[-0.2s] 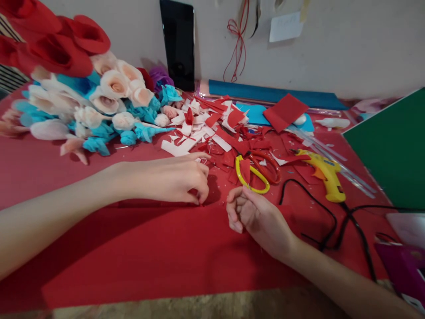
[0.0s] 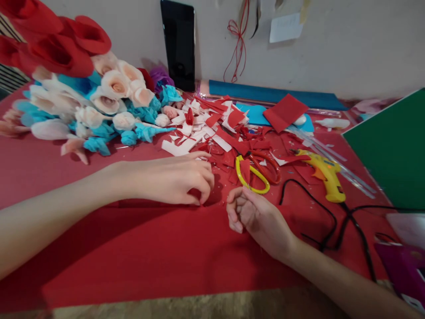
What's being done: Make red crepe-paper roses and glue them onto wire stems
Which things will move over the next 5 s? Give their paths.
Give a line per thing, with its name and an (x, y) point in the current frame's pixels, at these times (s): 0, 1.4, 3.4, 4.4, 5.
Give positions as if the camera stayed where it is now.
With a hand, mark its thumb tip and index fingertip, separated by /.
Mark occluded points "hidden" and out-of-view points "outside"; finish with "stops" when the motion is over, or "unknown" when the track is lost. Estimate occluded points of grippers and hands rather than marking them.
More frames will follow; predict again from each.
red crepe-paper rose on wire stem: (245, 170) (278, 172) (272, 173) (264, 195) (245, 238)
red crepe-paper petal: hidden (237, 197) (232, 197) (225, 175) (239, 210)
left hand: (204, 200)/(199, 206) (205, 199)/(200, 205) (216, 209)/(224, 199) (237, 178)/(248, 184) (260, 221)/(270, 240)
right hand: (242, 186)/(232, 202) (250, 196)/(262, 224) (246, 198)/(255, 221) (255, 215)/(236, 221) (245, 235)/(229, 253)

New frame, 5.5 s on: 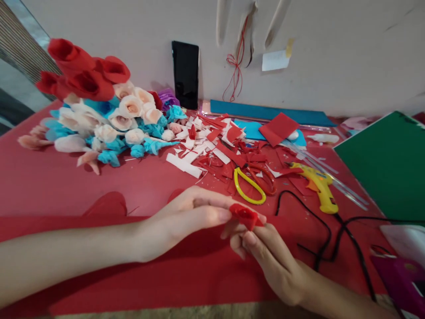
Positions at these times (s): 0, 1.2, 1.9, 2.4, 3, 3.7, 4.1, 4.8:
red crepe-paper rose on wire stem: (247, 218) (246, 227) (256, 212) (253, 231) (261, 253) (258, 247) (252, 225) (247, 218)
red crepe-paper petal: (237, 210) (237, 221) (251, 212) (250, 231) (257, 252) (257, 247) (251, 226) (246, 218)
left hand: (235, 211)/(256, 219) (243, 237)/(251, 242) (233, 211)/(260, 224) (241, 242)/(245, 254) (244, 254)/(243, 259) (242, 252)/(248, 260) (243, 240)/(246, 246) (238, 232)/(247, 234)
right hand: (247, 231)/(222, 241) (241, 250)/(235, 249) (259, 227)/(237, 241) (248, 252)/(229, 263) (244, 281)/(244, 278) (244, 268)/(238, 282) (245, 248)/(231, 257) (253, 236)/(249, 255)

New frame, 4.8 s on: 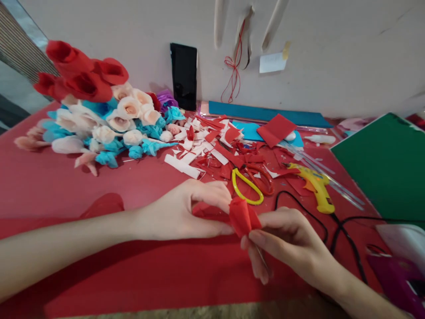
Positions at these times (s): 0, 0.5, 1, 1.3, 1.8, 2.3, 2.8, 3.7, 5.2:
red crepe-paper rose on wire stem: (244, 218) (236, 243) (235, 245) (235, 239) (234, 239) (235, 237) (234, 242) (232, 251) (234, 206)
left hand: (234, 232)/(244, 234) (237, 250)/(244, 238) (239, 249)/(246, 242) (239, 245)/(245, 236) (238, 250)/(242, 239) (238, 245)/(244, 232) (230, 249)/(250, 251) (226, 250)/(236, 263) (221, 206)/(229, 208)
right hand: (249, 235)/(245, 255) (247, 270)/(259, 286) (245, 263)/(250, 279) (249, 255)/(240, 262) (250, 254)/(241, 261) (249, 257)/(242, 263) (247, 259)/(258, 276) (251, 264)/(247, 270) (321, 185)/(322, 182)

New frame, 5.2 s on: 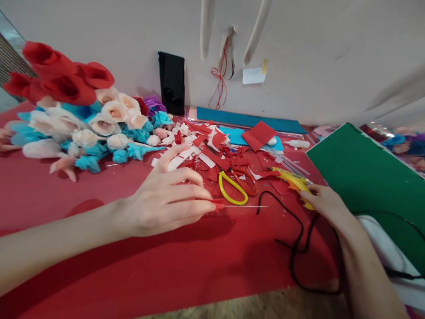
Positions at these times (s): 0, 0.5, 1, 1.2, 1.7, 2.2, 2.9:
yellow hot glue gun: (299, 185) (297, 171) (296, 195) (295, 197) (301, 201) (303, 202) (305, 204)
left hand: (205, 206)/(212, 207) (196, 198)/(208, 202) (198, 206)/(210, 213) (204, 208)/(207, 210) (203, 207)/(209, 206) (204, 211)/(209, 205) (205, 212)/(210, 206)
right hand: (298, 184)/(299, 182) (296, 187)/(288, 188) (276, 215)/(293, 202) (276, 215)/(291, 212) (282, 214)/(302, 227) (283, 209)/(304, 228) (281, 215)/(309, 237)

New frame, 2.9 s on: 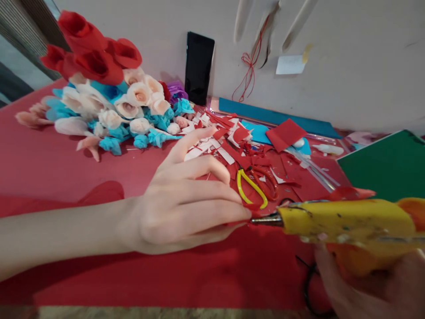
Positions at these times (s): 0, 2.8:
red crepe-paper rose on wire stem: (251, 214) (232, 206)
left hand: (236, 219)/(243, 212) (235, 202)/(238, 203)

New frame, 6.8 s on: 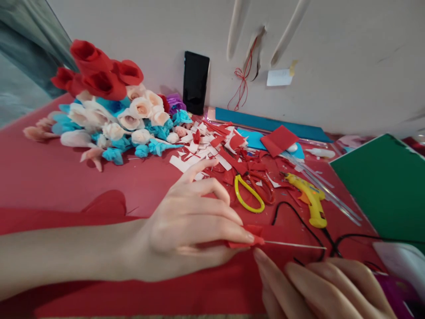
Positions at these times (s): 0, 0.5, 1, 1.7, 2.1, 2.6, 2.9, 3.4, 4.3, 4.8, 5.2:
red crepe-paper rose on wire stem: (251, 237) (250, 238) (248, 234) (243, 237) (243, 237) (242, 239) (243, 234) (242, 236) (243, 235) (242, 233) (236, 213)
left hand: (244, 232)/(251, 237) (241, 247)/(254, 248) (249, 233)/(254, 236) (244, 238)/(252, 238) (243, 237)/(249, 238) (245, 243)/(249, 244) (241, 238)/(247, 238) (245, 245)/(246, 241) (245, 241)/(249, 239) (243, 237)/(247, 236) (241, 222)/(242, 214)

